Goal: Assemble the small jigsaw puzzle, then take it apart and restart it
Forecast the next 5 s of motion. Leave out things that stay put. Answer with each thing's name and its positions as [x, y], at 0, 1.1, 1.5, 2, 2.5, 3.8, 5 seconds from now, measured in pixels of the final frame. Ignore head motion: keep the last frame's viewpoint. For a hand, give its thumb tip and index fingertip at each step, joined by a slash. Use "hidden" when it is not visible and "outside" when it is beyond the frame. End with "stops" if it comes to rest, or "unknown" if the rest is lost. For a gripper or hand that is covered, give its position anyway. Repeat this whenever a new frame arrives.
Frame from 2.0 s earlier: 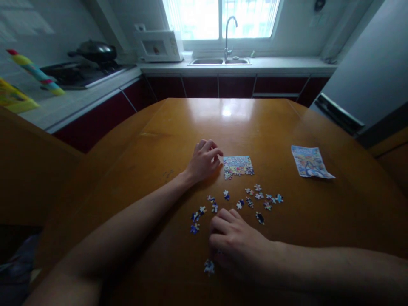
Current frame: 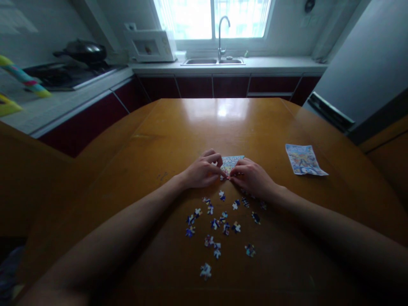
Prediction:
left hand: [221, 173]/[228, 179] [223, 176]/[230, 179] [224, 176]/[230, 179] [223, 175]/[229, 179] [222, 177]/[230, 180] [223, 178]/[232, 179] [228, 178]/[232, 178]
right hand: [231, 177]/[231, 180] [237, 173]/[231, 177] [235, 176]/[230, 181] [235, 175]/[230, 180] [237, 171]/[233, 177] [246, 164]/[235, 166] [244, 164]/[236, 167]

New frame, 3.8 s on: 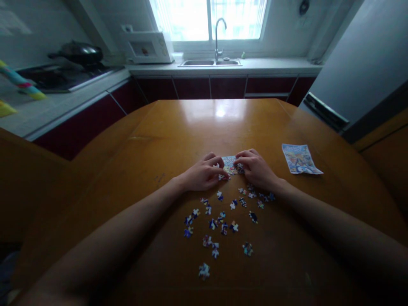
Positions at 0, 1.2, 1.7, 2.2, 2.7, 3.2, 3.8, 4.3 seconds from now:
left hand: [221, 178]/[229, 179] [225, 179]/[230, 178] [224, 174]/[231, 171] [222, 169]/[228, 168] [220, 169]/[227, 169] [219, 171]/[227, 172] [221, 177]/[227, 180] [219, 177]/[228, 180]
right hand: [244, 164]/[233, 166] [241, 164]/[233, 167] [248, 155]/[240, 155] [256, 152]/[249, 151] stops

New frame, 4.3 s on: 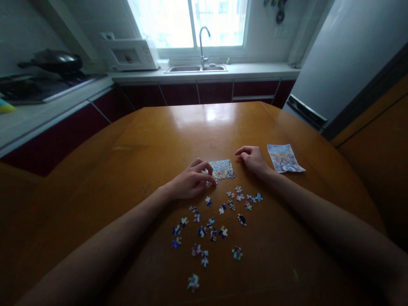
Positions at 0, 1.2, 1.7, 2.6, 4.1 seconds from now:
right hand: [242, 155]/[235, 156] [249, 205]/[251, 206] [252, 209]/[250, 211] [251, 209]/[253, 210] [257, 208]/[252, 210]

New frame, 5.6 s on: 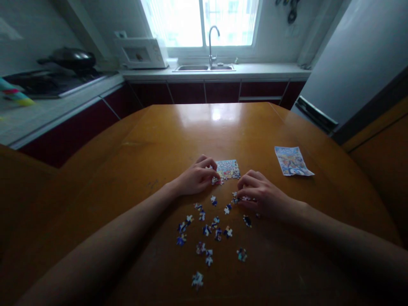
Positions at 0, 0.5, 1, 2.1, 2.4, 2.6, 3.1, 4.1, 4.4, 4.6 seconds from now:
blue and white speckled jigsaw piece: [235, 200] [231, 184] [230, 186] [227, 181] stops
right hand: [238, 203]/[238, 201] [234, 182]/[229, 184] [228, 191]/[237, 191] [233, 182]/[230, 184] [233, 183]/[230, 188] [233, 183]/[231, 188] [232, 183]/[229, 187] [242, 171]/[234, 172] [242, 171]/[235, 174] [241, 173]/[233, 177]

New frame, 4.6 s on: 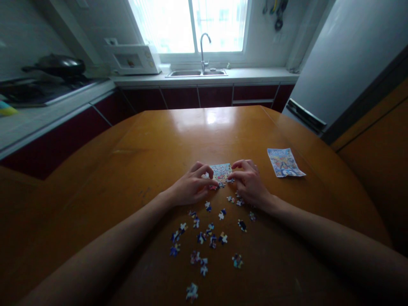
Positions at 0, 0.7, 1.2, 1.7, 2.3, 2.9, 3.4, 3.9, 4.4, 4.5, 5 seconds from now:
right hand: [235, 177]/[227, 181] [226, 185]/[224, 190] [226, 185]/[222, 186] [232, 176]/[226, 180] [242, 166]/[236, 172] [225, 185]/[220, 188] [244, 166]/[234, 169] [245, 163]/[238, 165] [242, 184]/[241, 185] [246, 192]/[244, 193] [238, 190]/[237, 192]

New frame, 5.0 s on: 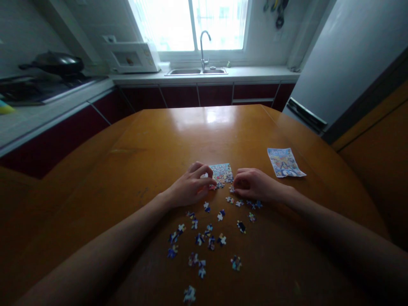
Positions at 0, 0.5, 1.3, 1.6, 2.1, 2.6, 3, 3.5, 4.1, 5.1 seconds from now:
whitish patterned jigsaw piece: [232, 190] [226, 185] stops
left hand: [209, 186]/[217, 187] [212, 190]/[227, 184] stops
right hand: [237, 191]/[237, 192] [230, 185]/[230, 187] [231, 183]/[230, 184] [236, 178]/[230, 183] [231, 183]/[227, 187] [238, 172]/[232, 179] [235, 180]/[227, 187] [234, 180]/[228, 187] [231, 183]/[227, 188] [236, 179]/[227, 186]

